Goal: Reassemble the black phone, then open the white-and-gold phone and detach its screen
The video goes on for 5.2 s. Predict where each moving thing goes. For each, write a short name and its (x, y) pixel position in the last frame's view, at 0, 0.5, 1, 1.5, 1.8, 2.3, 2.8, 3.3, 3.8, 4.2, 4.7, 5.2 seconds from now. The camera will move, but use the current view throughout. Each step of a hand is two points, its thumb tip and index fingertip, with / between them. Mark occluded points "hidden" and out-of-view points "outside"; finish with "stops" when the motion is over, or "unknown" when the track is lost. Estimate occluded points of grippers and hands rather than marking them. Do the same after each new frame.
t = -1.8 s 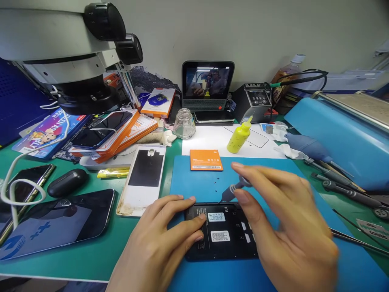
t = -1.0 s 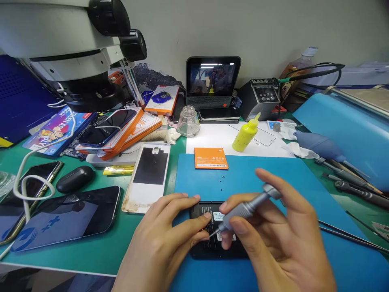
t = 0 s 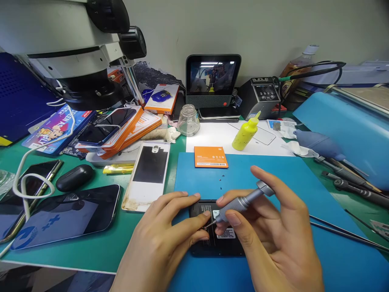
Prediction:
gray precision screwdriver: (241, 204) (243, 204) (264, 204) (313, 189) (304, 187) (301, 186) (296, 190) (294, 191) (297, 192) (295, 192) (296, 205) (239, 200)
left hand: (202, 224)/(210, 214) (200, 223)/(212, 215) (197, 222)/(211, 214) (198, 233)/(210, 215) (196, 232)/(210, 215) (199, 233)/(212, 216) (201, 233)/(212, 216) (193, 231)/(211, 216) (193, 232)/(210, 216) (194, 233)/(210, 216) (199, 225)/(211, 215) (200, 222)/(210, 214)
right hand: (235, 207)/(252, 170) (236, 206)/(253, 168) (258, 205)/(297, 165) (285, 191)/(325, 159) (282, 193)/(317, 162) (275, 194)/(314, 160) (296, 186)/(322, 162) (286, 187)/(306, 166) (290, 194)/(324, 170) (288, 193)/(321, 167) (290, 202)/(344, 160) (238, 207)/(254, 171)

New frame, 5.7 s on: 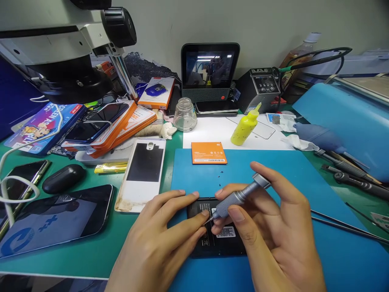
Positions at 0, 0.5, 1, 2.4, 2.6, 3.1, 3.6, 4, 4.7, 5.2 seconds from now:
gray precision screwdriver: (239, 198) (238, 198) (337, 201) (279, 190) (277, 185) (274, 187) (276, 184) (282, 190) (284, 192) (252, 209)
left hand: (197, 221)/(207, 213) (199, 222)/(210, 214) (199, 229)/(209, 215) (198, 232)/(210, 217) (199, 231)/(209, 216) (197, 230)/(209, 216) (198, 233)/(210, 216) (199, 234)/(211, 216) (195, 234)/(208, 216) (203, 228)/(210, 215)
right hand: (236, 203)/(251, 165) (234, 202)/(248, 165) (277, 197)/(334, 161) (274, 188)/(302, 159) (271, 188)/(290, 157) (273, 191)/(301, 162) (271, 187)/(292, 160) (275, 190)/(296, 165) (274, 194)/(305, 164) (254, 207)/(282, 166)

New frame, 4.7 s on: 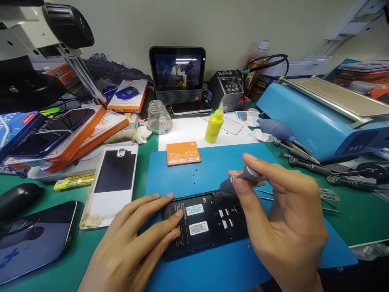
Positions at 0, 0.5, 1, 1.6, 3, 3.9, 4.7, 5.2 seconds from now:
gray precision screwdriver: (237, 180) (208, 200) (197, 201) (201, 200) (267, 184) (243, 189) (259, 191) (261, 197)
left hand: (169, 234)/(182, 213) (173, 227)/(182, 212) (168, 227)/(183, 211) (167, 224)/(182, 212) (167, 229)/(181, 213) (165, 229)/(182, 212) (201, 226)/(208, 209) (216, 214)/(223, 209)
right hand: (233, 183)/(246, 153) (212, 197)/(229, 157) (198, 206)/(208, 167) (202, 206)/(214, 167) (248, 188)/(292, 144) (232, 198)/(247, 162) (244, 196)/(275, 158) (246, 198)/(272, 160)

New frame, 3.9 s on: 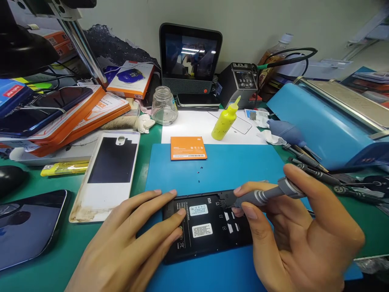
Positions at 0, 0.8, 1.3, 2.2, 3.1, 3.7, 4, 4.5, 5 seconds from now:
gray precision screwdriver: (263, 195) (286, 202) (288, 209) (266, 200) (273, 203) (272, 202) (287, 192) (262, 198) (261, 197)
left hand: (167, 230)/(186, 213) (208, 231)/(216, 212) (226, 219)/(231, 213) (207, 216)/(217, 207) (215, 227)/(229, 223) (219, 227)/(232, 223) (215, 228)/(226, 225) (215, 232)/(225, 232) (213, 231)/(226, 228)
right hand: (245, 203)/(273, 166) (263, 203)/(314, 166) (264, 206)/(311, 169) (248, 208)/(279, 170) (263, 208)/(297, 165) (264, 209)/(299, 167) (262, 194)/(312, 156) (242, 203)/(274, 165) (242, 204)/(273, 168)

